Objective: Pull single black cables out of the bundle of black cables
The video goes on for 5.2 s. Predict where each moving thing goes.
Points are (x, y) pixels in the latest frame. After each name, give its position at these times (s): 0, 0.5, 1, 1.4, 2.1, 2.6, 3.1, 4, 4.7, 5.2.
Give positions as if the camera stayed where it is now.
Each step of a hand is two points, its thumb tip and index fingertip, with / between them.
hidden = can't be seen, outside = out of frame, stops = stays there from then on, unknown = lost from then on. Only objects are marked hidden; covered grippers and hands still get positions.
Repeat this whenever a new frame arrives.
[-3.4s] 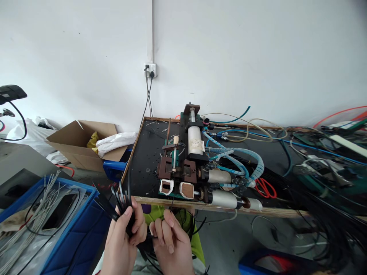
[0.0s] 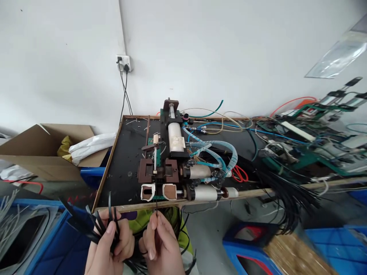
bundle of black cables: (103, 229) (103, 230) (104, 235) (104, 239) (122, 257) (103, 251) (100, 228) (105, 210) (103, 213) (104, 228)
single black cable: hidden hidden hidden hidden hidden (179, 231) (142, 239) (154, 206) (152, 206) (156, 209)
left hand: (115, 218)/(119, 217) (117, 217)/(122, 219) (118, 220)/(120, 224) (121, 224)/(119, 233) (138, 244)/(138, 252) (124, 235)/(141, 240) (125, 211)/(130, 214) (120, 197)/(123, 201) (120, 197)/(121, 206) (121, 212)/(123, 222)

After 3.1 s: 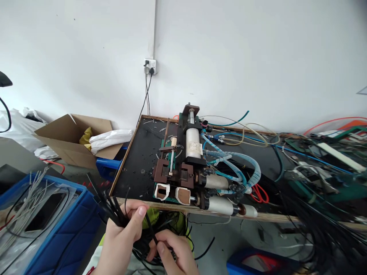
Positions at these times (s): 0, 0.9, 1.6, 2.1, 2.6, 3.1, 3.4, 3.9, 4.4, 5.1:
bundle of black cables: (118, 215) (126, 200) (123, 202) (123, 215) (133, 228) (142, 235) (131, 226) (123, 211) (128, 206) (127, 210)
single black cable: (153, 235) (167, 206) (166, 206) (169, 210) hidden hidden hidden hidden hidden hidden
single black cable: hidden hidden hidden hidden (156, 208) (183, 232) (162, 230) (176, 217) (169, 207) (168, 207)
left hand: (141, 204)/(144, 209) (140, 191)/(140, 195) (139, 191)/(138, 200) (140, 205)/(138, 215) (147, 220)/(149, 227) (157, 231)/(165, 237) (150, 218)/(158, 216) (138, 201)/(142, 193) (138, 201)/(145, 191) (141, 202)/(138, 217)
right hand: (158, 238)/(150, 244) (167, 208)/(162, 217) (166, 208)/(160, 215) (168, 209)/(160, 215) unknown

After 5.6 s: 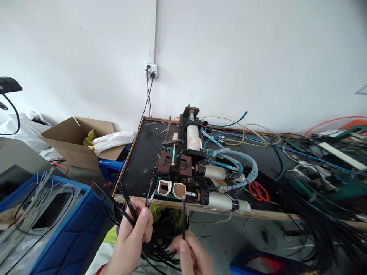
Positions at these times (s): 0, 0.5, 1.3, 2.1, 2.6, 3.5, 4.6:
bundle of black cables: (132, 215) (130, 214) (126, 213) (123, 203) (122, 203) (122, 206) (140, 232)
single black cable: hidden hidden (158, 227) (171, 200) (171, 199) (170, 199) hidden

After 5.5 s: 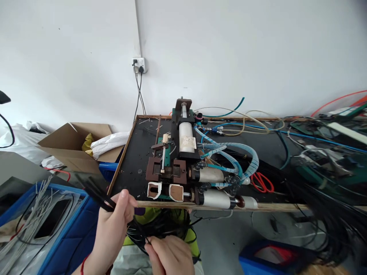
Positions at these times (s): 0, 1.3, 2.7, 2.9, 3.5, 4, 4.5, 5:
bundle of black cables: (107, 202) (115, 203) (128, 228) (136, 240) (115, 216) (116, 201) (118, 207) (117, 205)
single black cable: (143, 236) (161, 203) hidden hidden hidden hidden hidden hidden
single black cable: hidden hidden (158, 212) (168, 227) (148, 225) (167, 204) (162, 207) (159, 206)
left hand: (127, 191)/(135, 209) (120, 199)/(128, 190) (142, 222)/(156, 229) (155, 240)/(166, 226) (145, 207)/(146, 203) (123, 194)/(130, 201) (126, 197)/(136, 190) (127, 196)/(129, 204)
right hand: (151, 242)/(145, 245) (163, 206)/(156, 212) unknown

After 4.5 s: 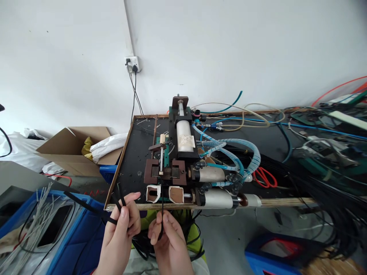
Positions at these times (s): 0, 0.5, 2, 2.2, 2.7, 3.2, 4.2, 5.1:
bundle of black cables: (116, 214) (115, 212) hidden (118, 238) (114, 232) (116, 213) (128, 219) (118, 217)
single black cable: hidden hidden (163, 239) (176, 230) (145, 238) (162, 203) (160, 201) (163, 208)
left hand: (124, 204)/(135, 195) (125, 202)/(127, 210) unknown
right hand: (167, 212)/(158, 221) (164, 209)/(154, 218) (169, 248)/(165, 242) (171, 236)/(163, 235) (147, 237)/(140, 253) (164, 205)/(159, 217) (163, 201)/(159, 215) (165, 214)/(160, 226)

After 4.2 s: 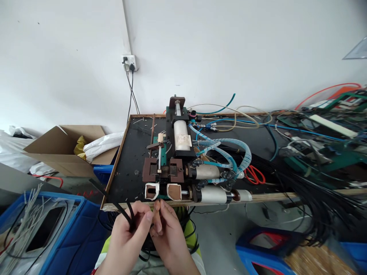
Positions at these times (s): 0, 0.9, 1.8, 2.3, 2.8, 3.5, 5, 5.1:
bundle of black cables: (127, 217) (118, 215) (114, 220) (121, 221) (152, 233) (127, 233) (109, 224) (109, 226)
single black cable: (159, 199) (162, 205) (158, 207) hidden hidden hidden hidden hidden
single black cable: hidden hidden hidden hidden (157, 239) (171, 224) (145, 222) (145, 224)
left hand: (151, 209)/(152, 222) (128, 206)/(133, 195) (123, 211)/(125, 214) (127, 220)/(138, 234) (159, 248)/(174, 256) (143, 238)/(154, 220) (143, 208)/(144, 203) (141, 208)/(143, 204)
right hand: (162, 198)/(158, 212) (164, 210)/(159, 222) (160, 210)/(156, 221) unknown

